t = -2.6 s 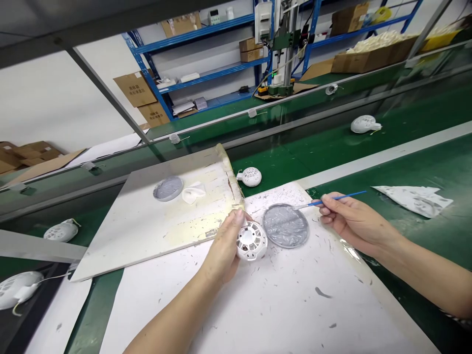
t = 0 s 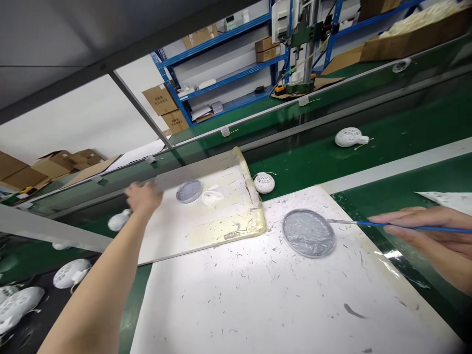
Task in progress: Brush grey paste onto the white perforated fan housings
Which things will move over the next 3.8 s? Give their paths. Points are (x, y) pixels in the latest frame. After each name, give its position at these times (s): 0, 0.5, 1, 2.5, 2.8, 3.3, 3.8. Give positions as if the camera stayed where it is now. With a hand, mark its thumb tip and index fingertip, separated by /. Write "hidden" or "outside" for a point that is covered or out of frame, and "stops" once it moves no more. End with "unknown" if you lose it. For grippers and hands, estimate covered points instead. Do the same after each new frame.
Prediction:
blue paint brush: hidden (377, 226) (356, 213) (357, 209) (360, 210) (361, 203) (365, 218)
white perforated fan housing: (264, 183) (248, 178) (233, 173) (246, 207) (252, 215) (276, 241) (285, 246)
left hand: (176, 184)/(168, 184) (282, 183)/(273, 173) (221, 164)/(214, 159) (239, 200)/(236, 189) (253, 211)/(249, 192) (267, 214)/(276, 221) (275, 220)/(283, 224)

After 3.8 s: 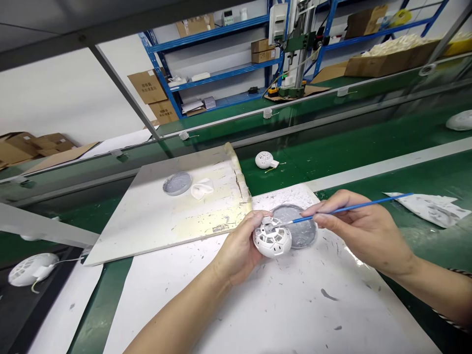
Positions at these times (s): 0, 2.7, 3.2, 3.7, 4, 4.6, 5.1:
blue paint brush: (345, 208) hidden (419, 187) (407, 189) (379, 200) (349, 208) (336, 207)
white perforated fan housing: (264, 159) hidden hidden (215, 187) (226, 198) (245, 211) (254, 215)

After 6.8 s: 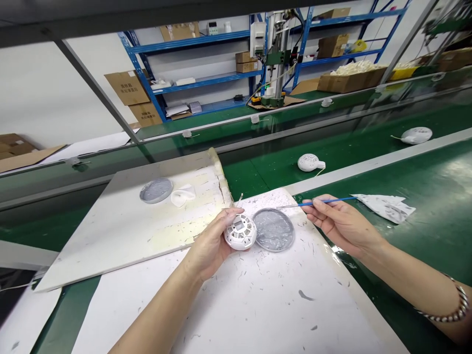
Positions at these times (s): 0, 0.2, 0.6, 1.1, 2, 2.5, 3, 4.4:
blue paint brush: (317, 203) (312, 191) (313, 210) (326, 217) (309, 262) (306, 264) (378, 225) (308, 211)
white perforated fan housing: (240, 232) (247, 237) (252, 243) (254, 242) (267, 255) (273, 264) hidden hidden
white perforated fan housing: (309, 162) (309, 162) (309, 162) (309, 162) (309, 162) (309, 162) (309, 162) (229, 189)
left hand: (237, 212)/(244, 212) (240, 215)/(250, 218) (245, 218)/(256, 222) (263, 237)/(258, 222) (284, 265)/(274, 238) (284, 267)/(280, 246) unknown
right hand: (311, 198)/(313, 201) (308, 185)/(312, 190) (291, 213)/(294, 215) (299, 221)/(299, 225) (296, 259)/(284, 266) (307, 265)/(279, 271) (339, 218)/(332, 205) (304, 207)/(303, 212)

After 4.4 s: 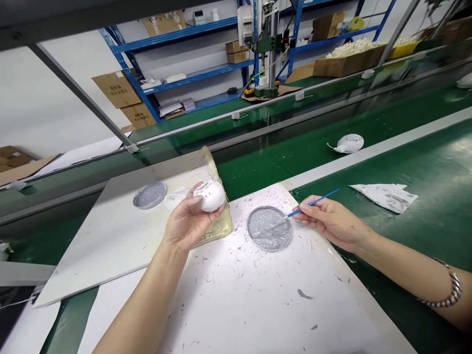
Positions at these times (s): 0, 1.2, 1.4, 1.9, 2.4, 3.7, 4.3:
blue paint brush: (304, 208) (309, 208) (331, 235) (347, 230) (325, 281) (372, 222) (327, 208)
white perforated fan housing: (210, 196) (238, 248) (236, 251) (237, 259) (249, 290) (21, 245) hidden
white perforated fan housing: (350, 144) (350, 144) (350, 144) (350, 144) (350, 144) (350, 144) (285, 165)
left hand: (204, 194)/(203, 183) (239, 213)/(249, 223) (242, 214)/(251, 225) (244, 216)/(256, 228) (266, 245)/(280, 249) unknown
right hand: (298, 204)/(299, 209) (289, 213)/(292, 214) (292, 240)/(284, 240) (322, 234)/(324, 231) (286, 259)/(269, 266) (344, 206)/(331, 194) (308, 214)/(301, 221)

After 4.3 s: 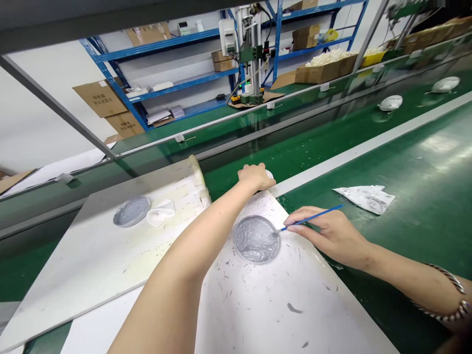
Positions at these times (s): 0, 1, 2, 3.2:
blue paint brush: (308, 218) (286, 212) (290, 205) (284, 281)
white perforated fan housing: (267, 176) (148, 202) (204, 276) (231, 272)
left hand: (276, 181)/(263, 172) (172, 180)/(178, 173) (221, 231)/(233, 230) (246, 278)/(242, 241)
right hand: (291, 225)/(285, 232) (280, 210)/(281, 214) (281, 201)/(284, 207) (268, 271)/(252, 276)

